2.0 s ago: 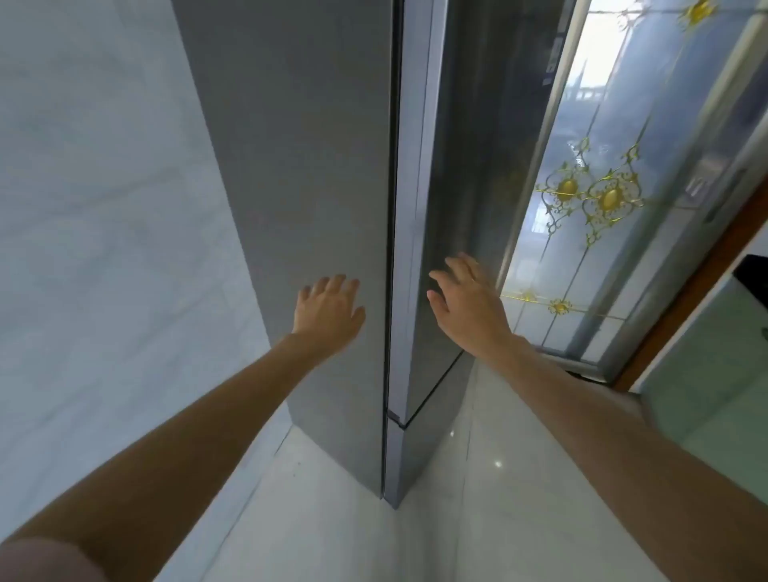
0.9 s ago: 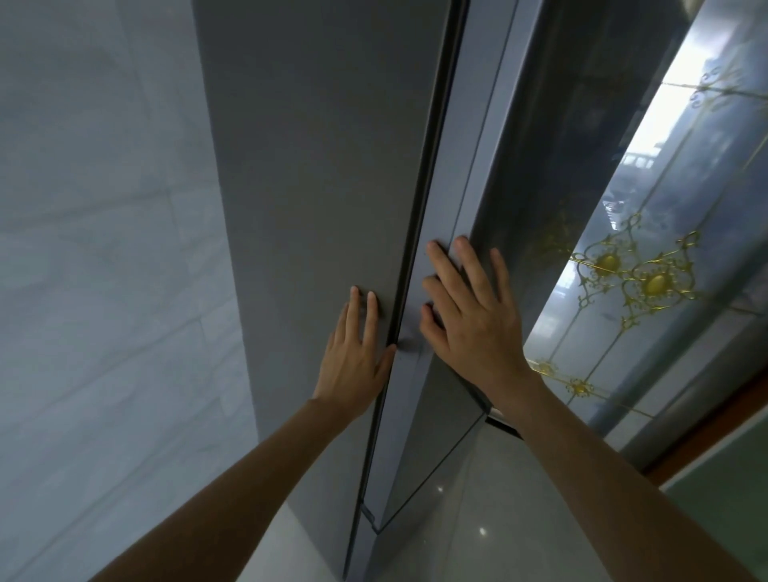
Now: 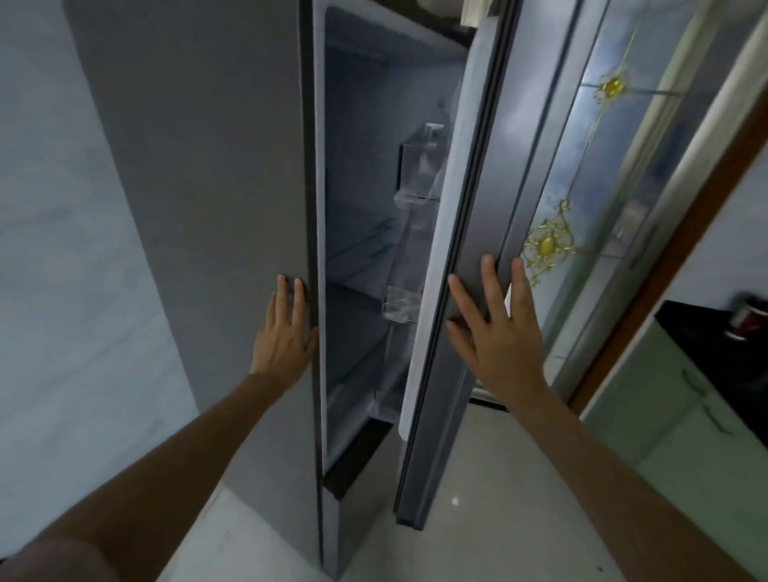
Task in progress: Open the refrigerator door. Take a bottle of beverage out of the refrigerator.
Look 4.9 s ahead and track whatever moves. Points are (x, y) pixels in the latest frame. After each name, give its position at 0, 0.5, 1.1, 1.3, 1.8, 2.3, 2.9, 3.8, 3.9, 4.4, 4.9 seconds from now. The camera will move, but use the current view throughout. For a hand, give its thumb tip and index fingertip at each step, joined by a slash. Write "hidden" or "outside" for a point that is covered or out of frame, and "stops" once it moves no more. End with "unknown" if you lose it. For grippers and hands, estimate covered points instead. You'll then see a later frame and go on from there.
gray upper refrigerator door: (474, 240) (509, 259) (543, 264) (549, 267) (552, 254) (543, 239) (521, 233) (534, 250) stops
left hand: (317, 330)/(297, 285) (314, 349)/(315, 302) (496, 412)/(499, 361) (572, 439)/(579, 388) (619, 407)/(633, 369) (641, 379)/(652, 347) (645, 357)/(652, 324) (523, 396)/(516, 371) (502, 397)/(494, 375) (431, 360)/(414, 343) (404, 279)/(376, 274)
right hand: (452, 312)/(459, 270) (523, 328)/(554, 280) (606, 334)/(626, 288) (628, 333)/(649, 287) (679, 313)/(705, 275) (683, 290)/(721, 258) (679, 271)/(701, 242) (595, 373)/(589, 371) (572, 374)/(567, 374) (482, 333)/(475, 335) (439, 259)/(425, 258)

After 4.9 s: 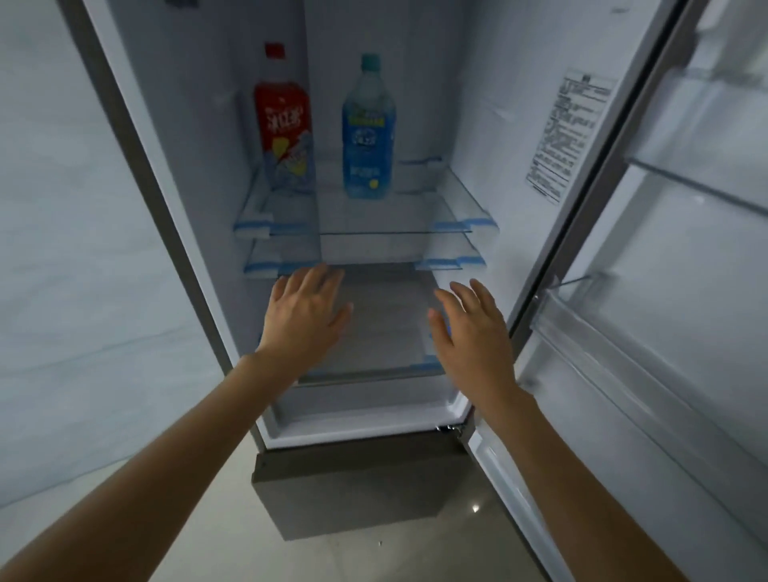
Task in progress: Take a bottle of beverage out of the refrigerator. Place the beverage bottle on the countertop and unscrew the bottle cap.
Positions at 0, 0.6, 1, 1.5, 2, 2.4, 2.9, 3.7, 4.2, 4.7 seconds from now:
blue beverage bottle: (368, 134) (368, 134) (368, 134) (369, 139) (364, 126) (352, 198) (315, 384) outside hidden hidden
teal bottle cap: (371, 62) (371, 62) (371, 62) (370, 61) (364, 26) (346, 90) (295, 294) outside hidden hidden
left hand: (348, 306)/(333, 281) (339, 190)/(325, 162) (356, 143)/(338, 109) (367, 129)/(345, 93) (355, 116)/(335, 70) (333, 194)/(307, 146) (300, 393)/(267, 353) outside unknown
right hand: (434, 309)/(439, 296) (396, 172)/(409, 160) (378, 134)/(399, 94) (372, 127)/(394, 93) (376, 115)/(394, 73) (365, 181)/(390, 139) (329, 372)/(337, 325) outside unknown

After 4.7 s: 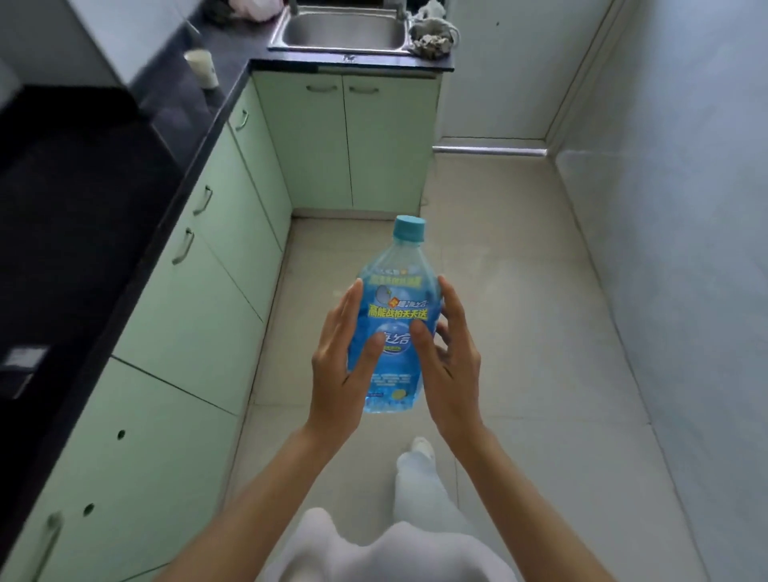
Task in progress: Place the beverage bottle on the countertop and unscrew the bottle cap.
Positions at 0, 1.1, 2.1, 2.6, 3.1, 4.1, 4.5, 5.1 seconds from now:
blue beverage bottle: (395, 324) (320, 75) (206, 18) (165, 50) (166, 64) stops
teal bottle cap: (409, 228) outside outside outside (138, 19) outside outside outside
left hand: (379, 327)/(358, 278) (312, 71)/(289, 43) (202, 14)/outside (169, 58)/(130, 34) (174, 67)/(135, 45) (167, 55)/(133, 42) stops
right hand: (419, 317)/(438, 278) (328, 58)/(334, 39) (207, 3)/outside (169, 38)/(148, 16) (178, 61)/(150, 41) (131, 23)/(135, 21) stops

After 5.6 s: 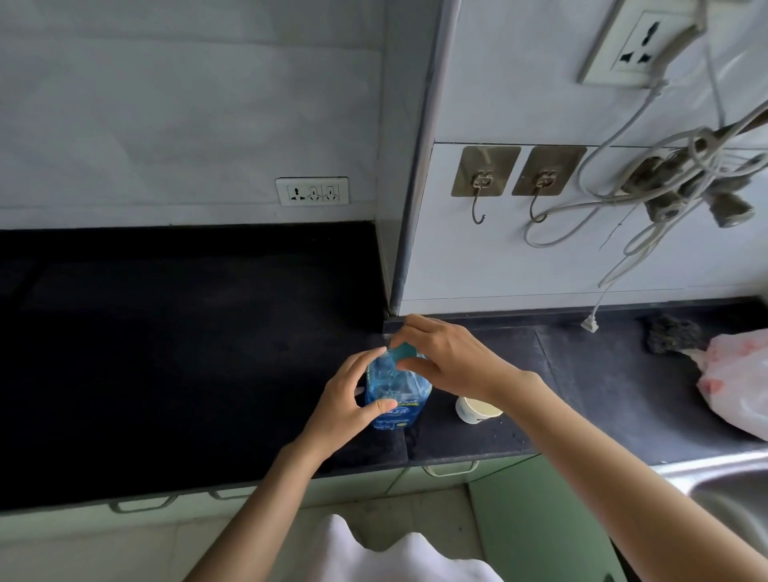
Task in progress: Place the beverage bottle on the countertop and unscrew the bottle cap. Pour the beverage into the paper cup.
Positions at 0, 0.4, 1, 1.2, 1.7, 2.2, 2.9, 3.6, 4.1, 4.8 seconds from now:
teal bottle cap: (403, 353) (401, 350) (403, 354) (403, 351) (403, 355) (403, 351) (403, 351) (422, 339) (538, 396) (534, 410)
right hand: (398, 359)/(394, 343) (383, 359)/(410, 346) (401, 364)/(386, 346) (382, 363)/(401, 341) (400, 359)/(387, 344) (383, 359)/(400, 340) (384, 354)/(404, 338) (420, 349)/(409, 333) (530, 404)/(537, 389) (530, 416)/(533, 399)

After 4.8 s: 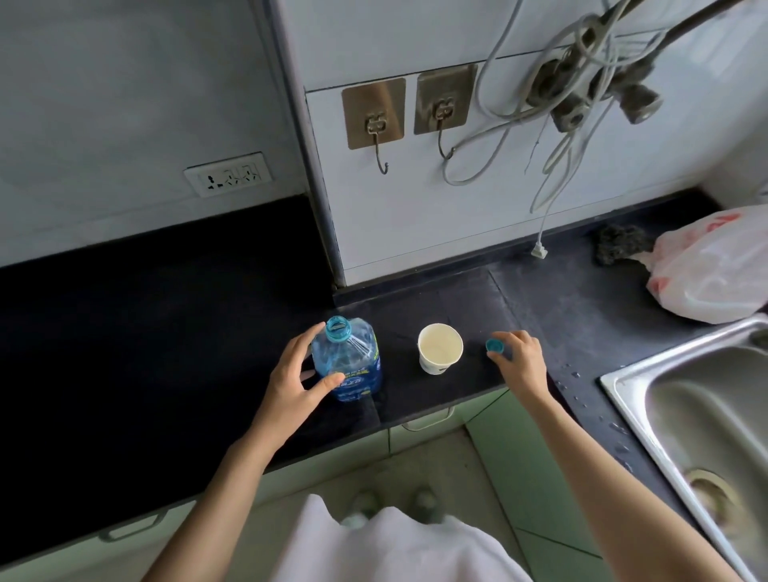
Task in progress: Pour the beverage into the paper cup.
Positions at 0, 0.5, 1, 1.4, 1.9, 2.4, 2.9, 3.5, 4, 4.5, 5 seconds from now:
blue beverage bottle: (348, 360) (348, 360) (347, 360) (347, 359) (346, 357) (422, 353) (517, 434) (469, 432) (469, 435) stops
left hand: (340, 374)/(324, 325) (341, 374)/(323, 323) (342, 374)/(323, 322) (343, 374)/(322, 322) (338, 379)/(315, 322) (407, 356)/(400, 299) (500, 416)/(484, 365) (450, 412)/(439, 376) stops
right hand: (492, 354)/(493, 337) (489, 340)/(494, 323) (422, 332)/(424, 296) (366, 380)/(368, 317) (359, 376)/(366, 314) (434, 375)/(474, 316) (529, 439)/(561, 394) (478, 424)/(498, 384) (478, 416)/(495, 380) (477, 410)/(496, 376) (472, 409)/(491, 376)

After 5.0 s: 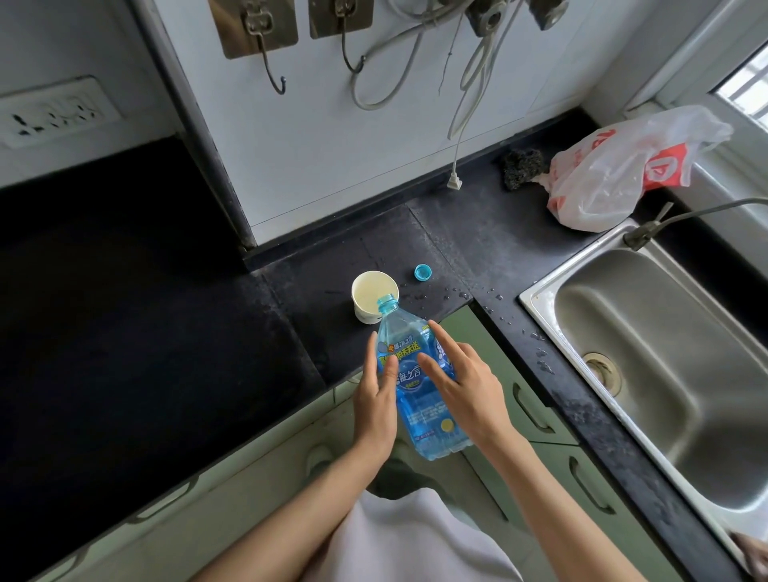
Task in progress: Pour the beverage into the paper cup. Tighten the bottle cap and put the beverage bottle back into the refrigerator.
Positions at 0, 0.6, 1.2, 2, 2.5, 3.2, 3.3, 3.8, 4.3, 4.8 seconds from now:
blue beverage bottle: (419, 380) (419, 383) (422, 383) (423, 384) (424, 382) (426, 381) (426, 382) (423, 383) (399, 350) (296, 329)
left hand: (393, 356)/(377, 329) (393, 356)/(377, 331) (397, 354)/(382, 328) (396, 354)/(382, 330) (397, 352)/(383, 328) (399, 351)/(384, 328) (399, 351)/(384, 328) (397, 356)/(381, 329) (384, 342)/(359, 298) (289, 346)/(257, 292)
right hand: (420, 351)/(432, 315) (421, 352)/(432, 315) (425, 349)/(436, 314) (424, 347)/(434, 313) (425, 344)/(437, 310) (427, 344)/(438, 311) (427, 344)/(438, 311) (427, 353)/(436, 316) (412, 346)/(425, 292) (314, 348)/(315, 280)

